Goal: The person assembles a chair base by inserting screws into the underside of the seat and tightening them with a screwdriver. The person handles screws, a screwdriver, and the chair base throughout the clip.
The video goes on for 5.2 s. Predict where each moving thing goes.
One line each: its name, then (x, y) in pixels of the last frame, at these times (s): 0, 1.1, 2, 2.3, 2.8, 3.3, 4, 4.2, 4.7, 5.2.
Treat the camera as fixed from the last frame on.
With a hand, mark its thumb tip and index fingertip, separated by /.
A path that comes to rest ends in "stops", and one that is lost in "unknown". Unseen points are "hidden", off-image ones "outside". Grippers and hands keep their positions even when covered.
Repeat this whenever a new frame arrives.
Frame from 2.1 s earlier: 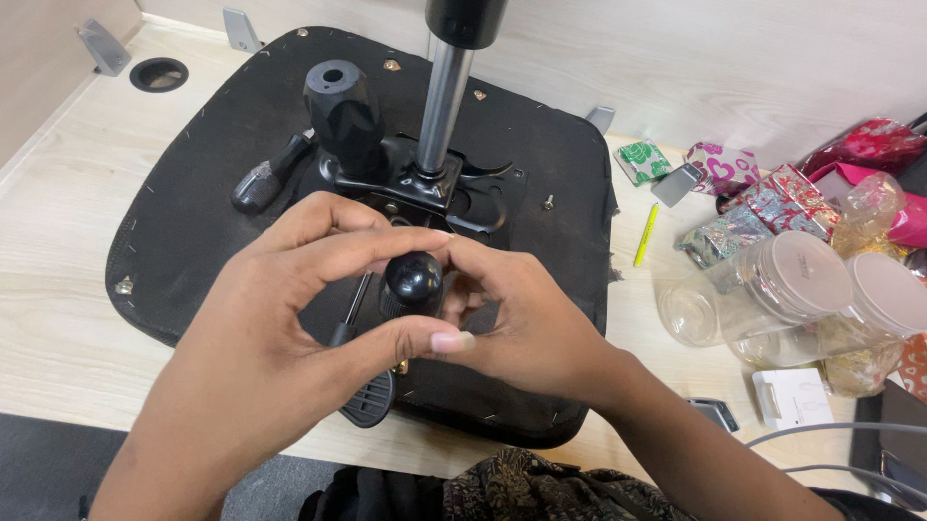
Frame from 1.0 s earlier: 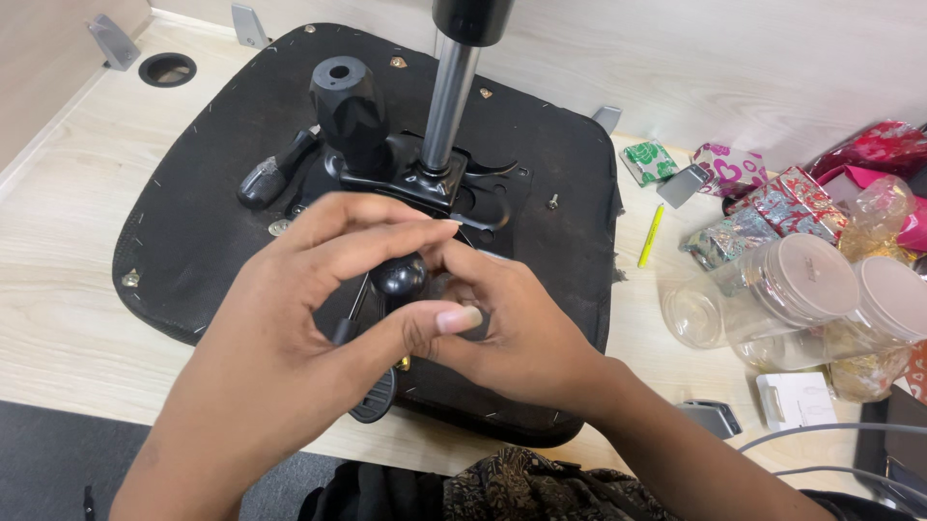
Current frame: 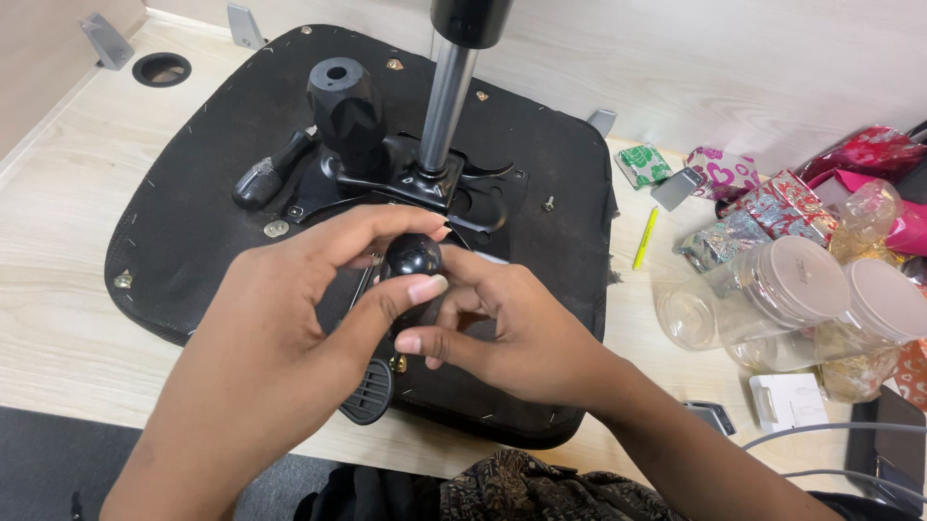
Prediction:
long black-handled screwdriver: (413, 272) (420, 283) (410, 266) (417, 255) (425, 263) (425, 266) (416, 262) (417, 262) (426, 263) (420, 242)
left hand: (422, 284)/(433, 221) (480, 293)/(481, 225) (469, 283)/(449, 223) (438, 270)/(444, 204) (476, 272)/(460, 210) (476, 271)/(456, 194) (456, 250)/(441, 186) (462, 254)/(444, 197) (476, 262)/(457, 205) (436, 250)/(446, 195)
right hand: (404, 344)/(394, 279) (435, 326)/(432, 292) (418, 320)/(407, 257) (415, 321)/(405, 262) (426, 318)/(420, 274) (426, 321)/(417, 287) (430, 300)/(417, 284) (428, 311)/(418, 267) (427, 318)/(421, 304) (430, 315)/(415, 269)

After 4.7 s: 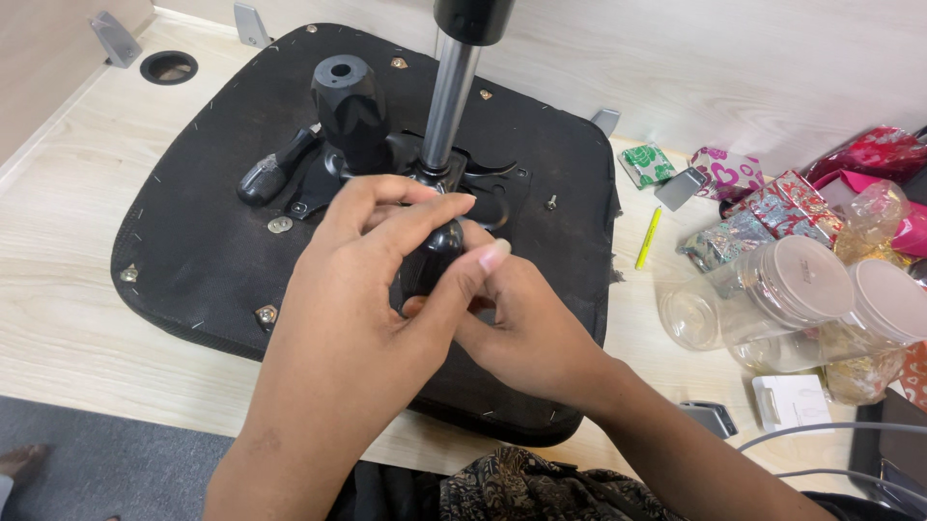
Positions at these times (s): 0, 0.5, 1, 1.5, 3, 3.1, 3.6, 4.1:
long black-handled screwdriver: (432, 258) (426, 237) (441, 261) (434, 269) (417, 275) (422, 275) (421, 279) (427, 289)
left hand: (482, 256)/(464, 200) (442, 244)/(452, 190) (471, 275)/(467, 194) (479, 275)/(464, 221) (486, 200)/(497, 235) (491, 206)/(498, 244) (496, 222)/(503, 260) (524, 261)/(514, 308)
right hand: (431, 313)/(426, 299) (435, 310)/(420, 264) (434, 313)/(433, 252) (433, 313)/(426, 286) (428, 348)/(421, 314) (426, 350)/(418, 311) (433, 354)/(433, 315) (437, 356)/(424, 299)

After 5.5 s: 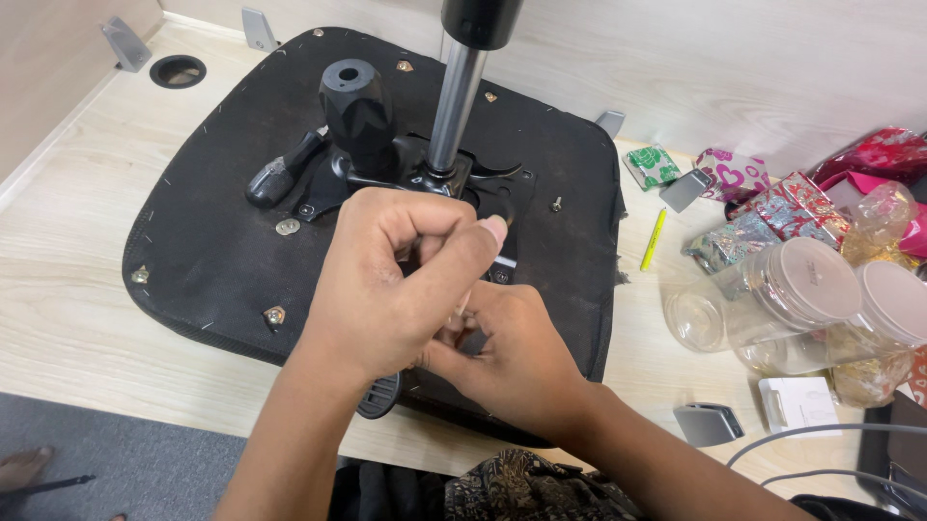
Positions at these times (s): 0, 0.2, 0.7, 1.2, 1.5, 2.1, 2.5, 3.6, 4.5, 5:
left hand: (493, 229)/(444, 296) (500, 265)/(442, 322) (446, 199)/(455, 256) (460, 208)/(462, 278) (471, 238)/(465, 303) (493, 227)/(483, 260) (463, 182)/(471, 255) (484, 230)/(462, 314) (460, 197)/(458, 263) (447, 231)/(436, 301)
right hand: (413, 346)/(435, 334) (399, 362)/(431, 344) (431, 350)/(423, 327) (421, 348)/(411, 349) (428, 340)/(430, 363) (438, 338)/(427, 341) (436, 361)/(415, 329) (424, 345)/(411, 344) (429, 346)/(423, 327) (414, 336)/(408, 338)

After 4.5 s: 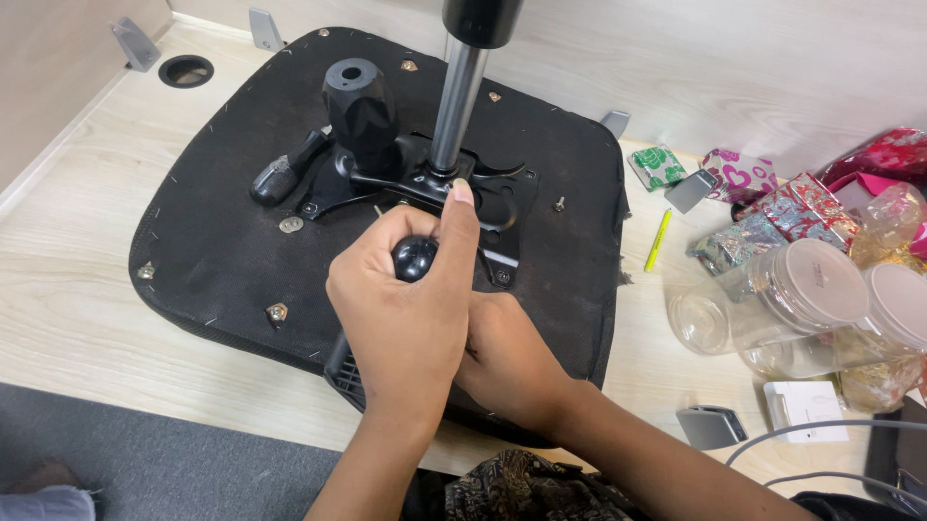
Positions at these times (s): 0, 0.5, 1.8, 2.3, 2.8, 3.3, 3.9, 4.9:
long black-handled screwdriver: (414, 260) (397, 268) (515, 395) (658, 353) (704, 326) (684, 289) (622, 321) (619, 322)
left hand: (462, 196)/(461, 261) (449, 229)/(438, 299) (428, 256)/(430, 232) (429, 360)/(430, 333) (422, 368)/(432, 337) (408, 361)/(419, 327) (420, 334)/(291, 354) (404, 328)/(286, 351)
right hand: (432, 344)/(426, 326) (417, 334)/(411, 336) (455, 410)/(472, 398) (609, 346)/(626, 313) (661, 324)/(672, 323) (637, 281)/(657, 278) (588, 307)/(612, 293) (583, 311)/(612, 274)

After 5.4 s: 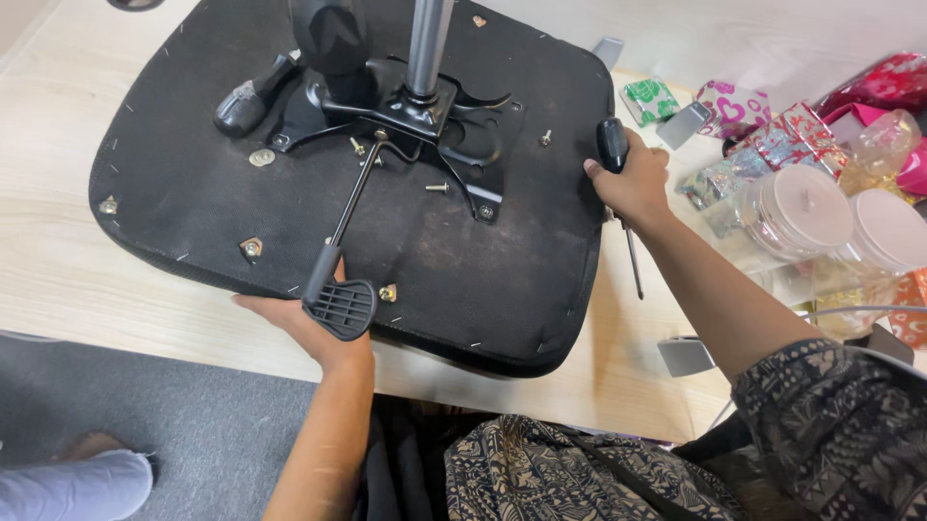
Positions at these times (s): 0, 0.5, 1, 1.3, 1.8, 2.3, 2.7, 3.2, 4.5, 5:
long black-handled screwdriver: (616, 166) (625, 143) (625, 162) (634, 149) (661, 186) (669, 178) (677, 158) (508, 136) (257, 213) (326, 193)
black chair seat with gas lift: (369, 159) (367, 159) (367, 163) (369, 168) (382, 171) (375, 176) (368, 157) (376, 182) (285, 145) (285, 145)
left hand: (336, 256)/(235, 298) (333, 257)/(216, 291) (329, 261)/(219, 284) (325, 260)/(217, 281) (325, 248)/(215, 273) (320, 254)/(202, 277) (301, 211)/(188, 221) (302, 279)/(225, 239) (266, 203)/(295, 187) (285, 166)/(299, 163)
right hand: (584, 162)/(611, 137) (605, 139)/(622, 145) (591, 122)/(611, 148) (600, 142)/(614, 155) (626, 172)/(639, 182) (636, 162)/(653, 173) (632, 138)/(665, 139) (621, 67)/(501, 155) (274, 152)/(243, 195) (379, 121)/(310, 160)

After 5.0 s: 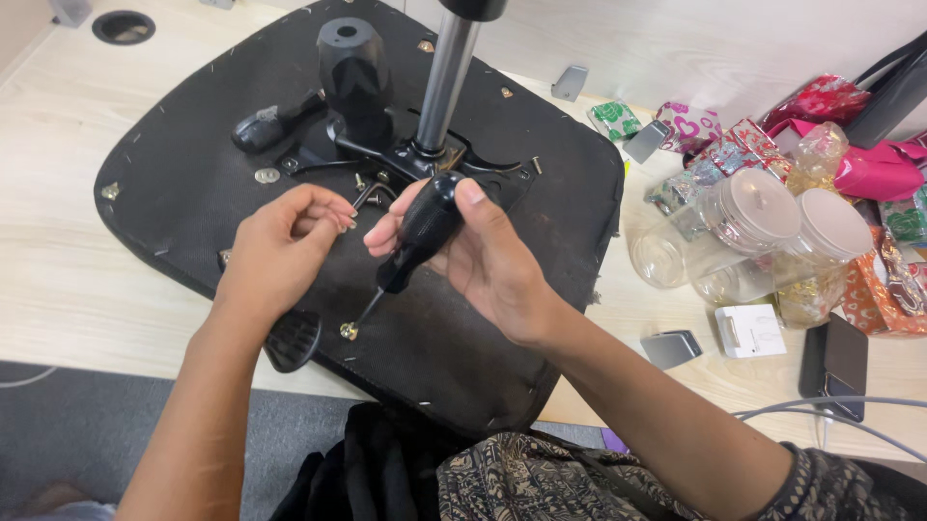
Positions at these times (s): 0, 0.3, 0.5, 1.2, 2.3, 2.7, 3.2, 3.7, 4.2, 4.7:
long black-handled screwdriver: (417, 243) (424, 272) (417, 272) (412, 262) (410, 293) (409, 251) (396, 261) (391, 275) (348, 267) (349, 269)
brass screw: (349, 331) (349, 331) (349, 331) (349, 331) (349, 331) (349, 331) (374, 326) hidden hidden hidden
left hand: (336, 214)/(346, 210) (348, 233)/(350, 224) (343, 242)/(353, 224) (362, 253)/(374, 246) (435, 215)/(462, 209) (429, 267)/(444, 214) (405, 272)/(434, 255) (460, 178)/(452, 224) (423, 185)/(421, 232) (391, 156)/(396, 229)
right hand: (473, 181)/(397, 213) (474, 214)/(404, 248) (460, 218)/(392, 260) (458, 207)/(383, 256) (458, 259)/(409, 280) (443, 229)/(374, 264) (376, 332)/(350, 306) (390, 364)/(389, 350) (368, 341)/(371, 334) (363, 358)/(362, 341)

